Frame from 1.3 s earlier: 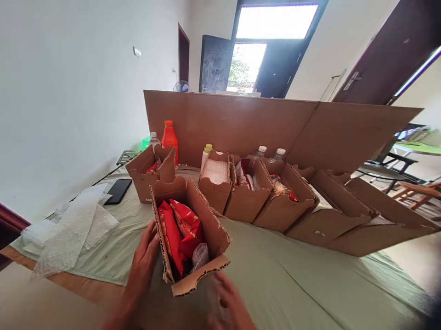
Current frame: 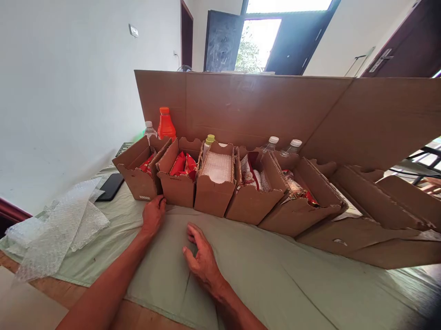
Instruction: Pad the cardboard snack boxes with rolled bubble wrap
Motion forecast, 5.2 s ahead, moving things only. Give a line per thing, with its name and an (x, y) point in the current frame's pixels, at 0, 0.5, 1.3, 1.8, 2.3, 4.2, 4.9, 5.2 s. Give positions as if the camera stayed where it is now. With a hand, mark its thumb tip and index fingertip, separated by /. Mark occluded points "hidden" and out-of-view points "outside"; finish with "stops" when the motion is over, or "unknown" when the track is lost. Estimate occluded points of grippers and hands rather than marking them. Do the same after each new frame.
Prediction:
cardboard box with red and white snack packets: (141, 170) (141, 170) (132, 167) (133, 241) (171, 266) (240, 239) stops
long bubble wrap sheet: (56, 229) (56, 229) (56, 229) (56, 229) (56, 229) (108, 256) (232, 318) (224, 310)
left hand: (169, 199)/(165, 197) (167, 245)/(170, 227) (127, 260)/(133, 251) (97, 279)/(87, 257) (142, 300)/(134, 267) (161, 284)/(167, 288) outside/(184, 319) (176, 322)/(186, 311)
right hand: (187, 250)/(184, 224) (185, 248)/(177, 238) (140, 175)/(136, 175) (195, 236)/(190, 234) (229, 318)/(225, 283) unknown

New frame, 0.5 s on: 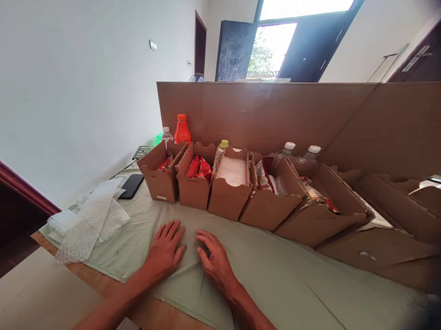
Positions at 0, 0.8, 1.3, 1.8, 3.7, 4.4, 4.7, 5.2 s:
cardboard box with red and white snack packets: (162, 171) (154, 169) (159, 235) (190, 263) (258, 241) stops
long bubble wrap sheet: (86, 223) (86, 223) (86, 223) (86, 223) (134, 248) (248, 323) (239, 314) (239, 316)
left hand: (182, 245)/(184, 228) (147, 255)/(152, 247) (124, 268)/(114, 249) (162, 293)/(153, 263) (182, 278)/(186, 283) (190, 327)/(201, 316) (192, 319)/(201, 310) (199, 321)/(204, 306)
right hand: (200, 249)/(192, 239) (160, 177)/(156, 177) (215, 235)/(210, 234) (246, 321)/(240, 286) unknown

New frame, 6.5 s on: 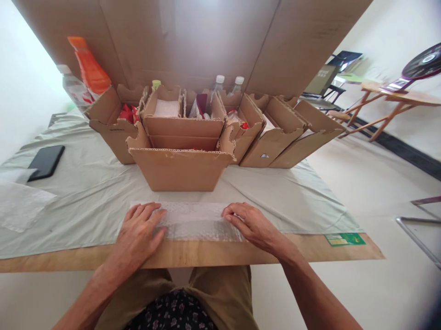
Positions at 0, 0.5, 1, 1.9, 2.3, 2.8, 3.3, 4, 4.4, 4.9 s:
long bubble wrap sheet: (189, 222) (189, 240) (189, 234) (192, 231) (185, 239) (167, 250) (153, 252) (131, 227) (123, 214) (125, 217)
left hand: (158, 224)/(164, 215) (133, 212)/(132, 211) (134, 209)/(131, 196) (132, 222)/(126, 227) (116, 224)/(112, 227) (109, 223)/(105, 230) (91, 218)/(91, 226) (141, 297)/(142, 255) (119, 251)/(127, 239) (120, 247)/(119, 228)
right hand: (228, 213)/(226, 220) (240, 201)/(236, 194) (242, 201)/(240, 190) (239, 207)/(238, 206) (242, 215)/(245, 199) (246, 234)/(233, 240) (215, 244)/(211, 239) (159, 246)/(153, 249) (157, 241)/(154, 223) (156, 230)/(153, 216)

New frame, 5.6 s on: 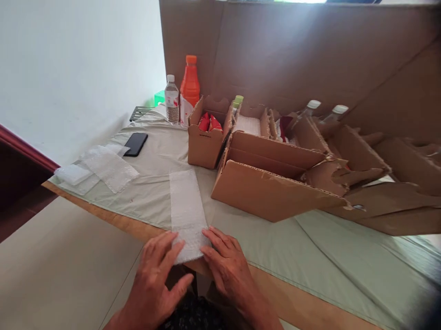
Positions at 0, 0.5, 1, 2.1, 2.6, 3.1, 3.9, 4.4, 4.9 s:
long bubble wrap sheet: (188, 218) (186, 227) (183, 231) (184, 243) (185, 240) (194, 266) (346, 158) (315, 170) (294, 178)
left hand: (181, 262)/(182, 242) (178, 242)/(181, 232) (174, 248)/(178, 239) (175, 243)/(177, 234) (167, 257)/(165, 240) (183, 259)/(179, 232) unknown
right hand: (211, 253)/(198, 251) (209, 249)/(202, 238) (203, 247)/(197, 235) (204, 254)/(199, 236) (206, 244)/(197, 237) (222, 282)/(217, 245) (357, 157)/(346, 161) unknown

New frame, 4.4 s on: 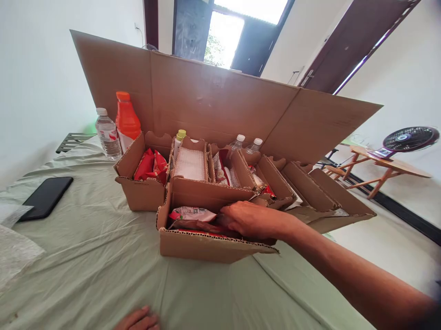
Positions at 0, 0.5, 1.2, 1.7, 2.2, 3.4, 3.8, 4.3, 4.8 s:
cardboard box with red and white snack packets: (207, 225) (207, 225) (251, 243) (232, 267) (201, 254) (84, 214) (97, 182) (90, 179) (88, 171)
long bubble wrap sheet: (243, 220) (231, 223) (283, 232) (263, 253) (227, 239) (104, 194) hidden hidden hidden

